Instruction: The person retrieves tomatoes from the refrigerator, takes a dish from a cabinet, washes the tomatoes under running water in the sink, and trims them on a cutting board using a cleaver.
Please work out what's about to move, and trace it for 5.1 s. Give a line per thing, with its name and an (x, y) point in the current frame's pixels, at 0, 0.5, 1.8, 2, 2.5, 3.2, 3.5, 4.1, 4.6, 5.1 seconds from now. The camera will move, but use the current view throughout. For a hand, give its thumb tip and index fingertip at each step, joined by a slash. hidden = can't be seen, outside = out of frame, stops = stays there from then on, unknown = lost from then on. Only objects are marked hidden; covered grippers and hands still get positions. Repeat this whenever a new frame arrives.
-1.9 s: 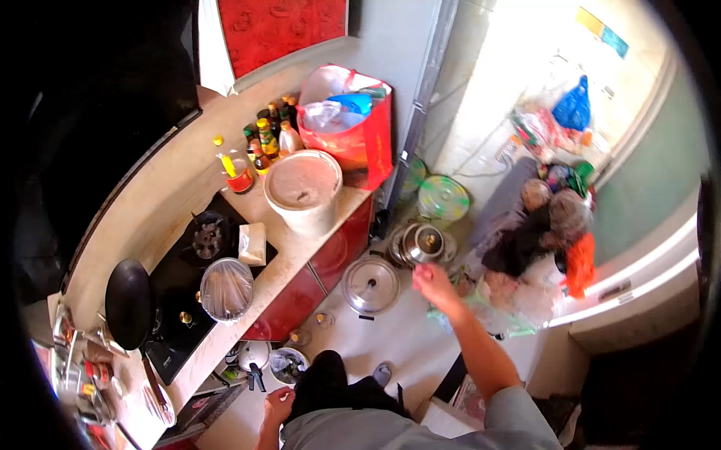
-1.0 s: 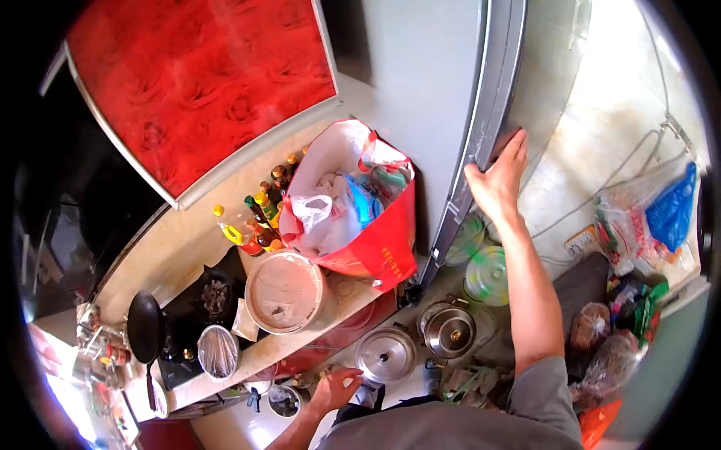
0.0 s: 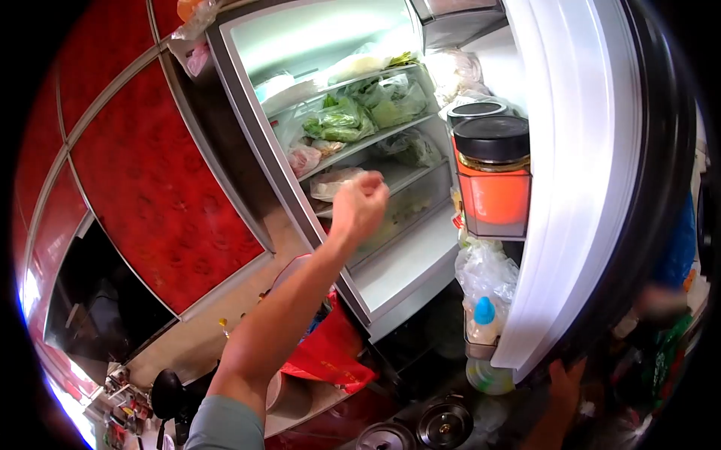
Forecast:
refrigerator door: (575, 186) (558, 167) (561, 191) (569, 194) (579, 181) (562, 186) (543, 212) (495, 247) (424, 291) (523, 261)
clear bag of meat: (302, 157) (284, 135) (329, 149) (330, 137) (322, 134) (292, 153) hidden hidden hidden hidden
left hand: (384, 187)/(379, 181) (305, 133)/(298, 133) (302, 88)/(299, 89) (298, 76)/(297, 79) (293, 87)/(296, 92) (324, 140)/(316, 137) (334, 133)/(333, 127) unknown
right hand: (551, 362)/(575, 328) (558, 359)/(577, 330) (542, 363)/(557, 333) (554, 358)/(574, 333) (577, 353)/(590, 330) (591, 354)/(604, 341) (595, 351)/(603, 341) unknown

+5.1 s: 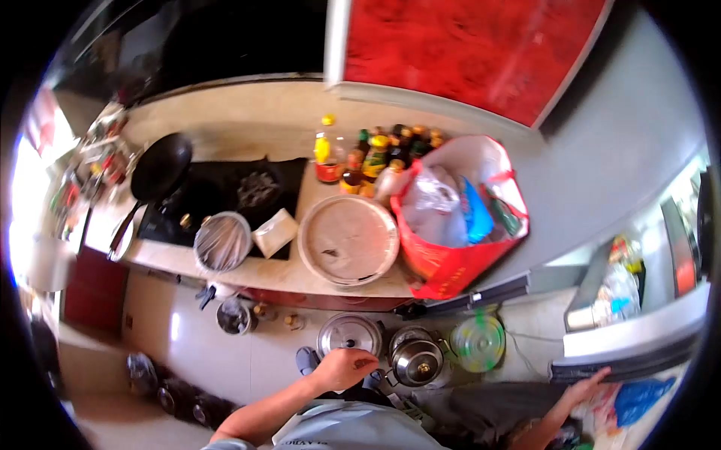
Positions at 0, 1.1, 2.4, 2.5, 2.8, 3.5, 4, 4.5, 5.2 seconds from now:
refrigerator door: (636, 309) (626, 299) (673, 268) stops
clear crisper drawer: (600, 213) (600, 213) (576, 203) (577, 211) (584, 223) (576, 221) stops
thin white plastic bag: (437, 189) (425, 167) hidden hidden hidden hidden hidden hidden hidden
left hand: (377, 366)/(377, 362) (433, 148)/(424, 150) (624, 172)/(639, 135) (622, 170)/(638, 135) (620, 169)/(638, 136) (584, 129)/(596, 113) (619, 167)/(639, 151) (625, 183)/(645, 148) (618, 171)/(628, 134)
right hand: (608, 370)/(616, 376) (601, 394)/(604, 393) (579, 204)/(557, 208) (581, 221)/(560, 224) (588, 243)/(571, 244) (542, 302)/(547, 294) (515, 398)/(517, 397) (568, 364)/(568, 362) (596, 166)/(596, 173)

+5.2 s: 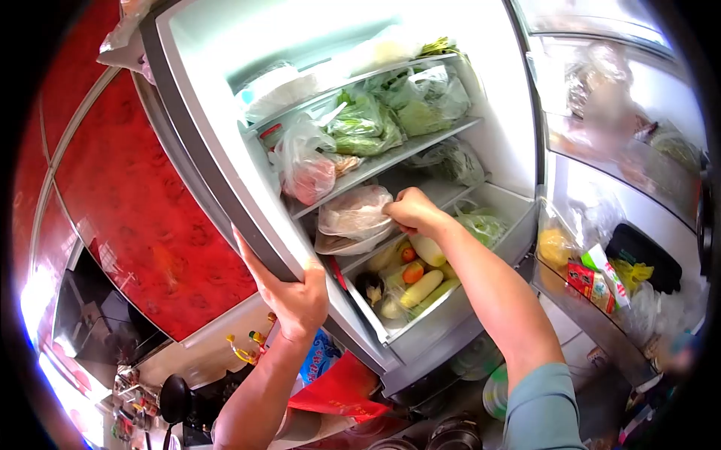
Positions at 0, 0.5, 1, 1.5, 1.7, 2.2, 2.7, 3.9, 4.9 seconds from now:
left hand: (303, 262)/(235, 227) (303, 265)/(235, 229) (292, 259)/(223, 220) (326, 236)/(265, 205) (311, 245)/(260, 214) (318, 229)/(284, 203) (310, 274)/(247, 226) (299, 267)/(236, 241) (309, 263)/(240, 238)
right hand: (387, 209)/(396, 216) (388, 158)/(396, 166) (368, 126)/(367, 129) (302, 328)/(310, 319) (301, 348)/(310, 340) (316, 346)/(333, 336) (483, 235)/(474, 214) (483, 191)/(491, 188) (416, 327)/(472, 266)

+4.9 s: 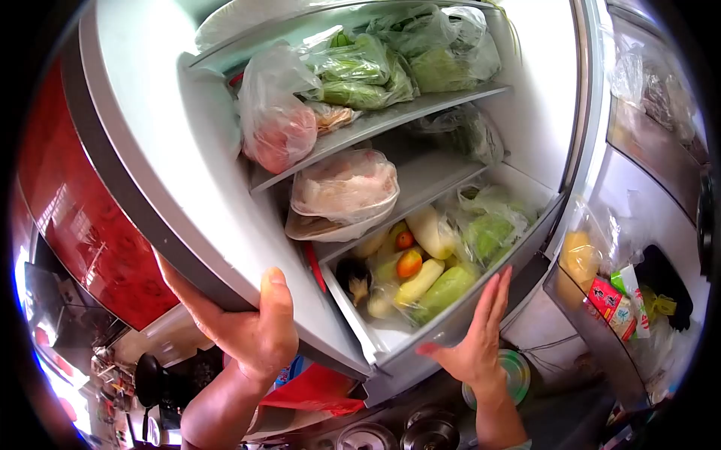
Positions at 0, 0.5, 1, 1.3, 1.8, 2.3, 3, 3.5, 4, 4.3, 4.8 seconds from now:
refrigerator door: (642, 214) (642, 214) (642, 214) (642, 214) (642, 214) (642, 214) (662, 170) (646, 238) (545, 387) (484, 342) (322, 416)
clear bag of meat: (277, 121) (277, 121) (277, 121) (248, 95) (268, 99) (214, 115) hidden hidden hidden hidden hidden
clear crisper drawer: (445, 270) (425, 242) (438, 229) (438, 229) (438, 229) (438, 229) (438, 229) hidden hidden hidden hidden
left hand: (267, 274)/(162, 232) (269, 275)/(161, 225) (260, 280)/(154, 220) (262, 281)/(149, 225) (263, 282)/(157, 227) (248, 290)/(127, 224) (239, 284)/(121, 227) unknown
right hand: (416, 346)/(498, 275) (375, 291)/(442, 233) (303, 137)/(343, 125) (234, 147)/(233, 135) (258, 149)/(264, 124) unknown

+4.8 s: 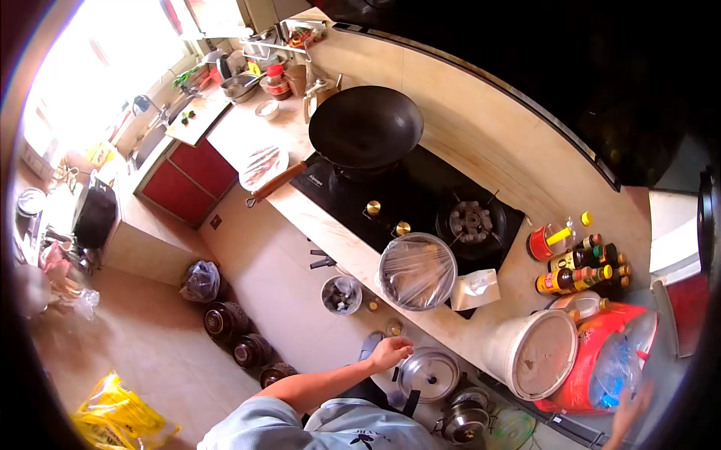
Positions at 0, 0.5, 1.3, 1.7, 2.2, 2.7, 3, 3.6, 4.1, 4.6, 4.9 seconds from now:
thin white plastic bag: (617, 362) (620, 385) (618, 362) stops
left hand: (408, 347)/(411, 345) (381, 351)/(382, 350) (274, 401)/(274, 398) (244, 341)/(246, 339) (195, 301)/(199, 302) (172, 265)/(174, 269) (167, 232)/(170, 236) (140, 185)/(141, 187) (141, 165)/(142, 165) (155, 137)/(157, 137) (159, 121)/(158, 123)
right hand: (631, 394)/(652, 379) (635, 407)/(637, 404) outside/(521, 426) (294, 395)/(301, 379) (158, 257)/(166, 251) (151, 151)/(155, 150) (164, 145)/(168, 145) (128, 146)/(131, 148) (153, 126)/(156, 127) (161, 114)/(165, 115) (159, 120)/(164, 121)

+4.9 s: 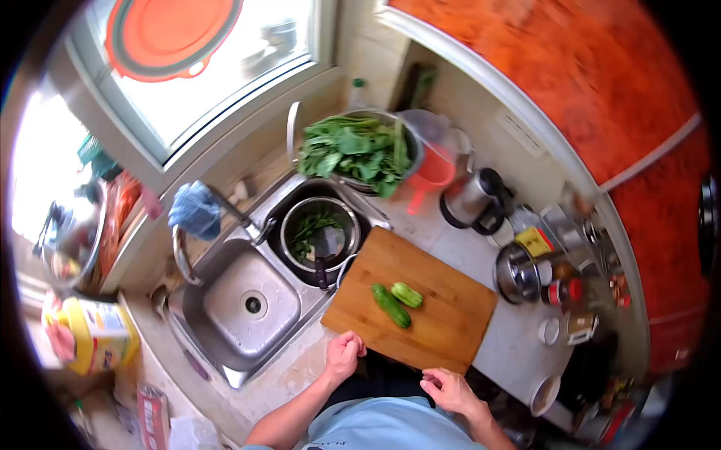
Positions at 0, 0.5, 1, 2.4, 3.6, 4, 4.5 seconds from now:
left hand: (354, 339)/(360, 350) (453, 413)/(454, 407) outside outside outside outside unknown
right hand: (423, 383)/(426, 374) (470, 433)/(470, 425) outside outside outside unknown

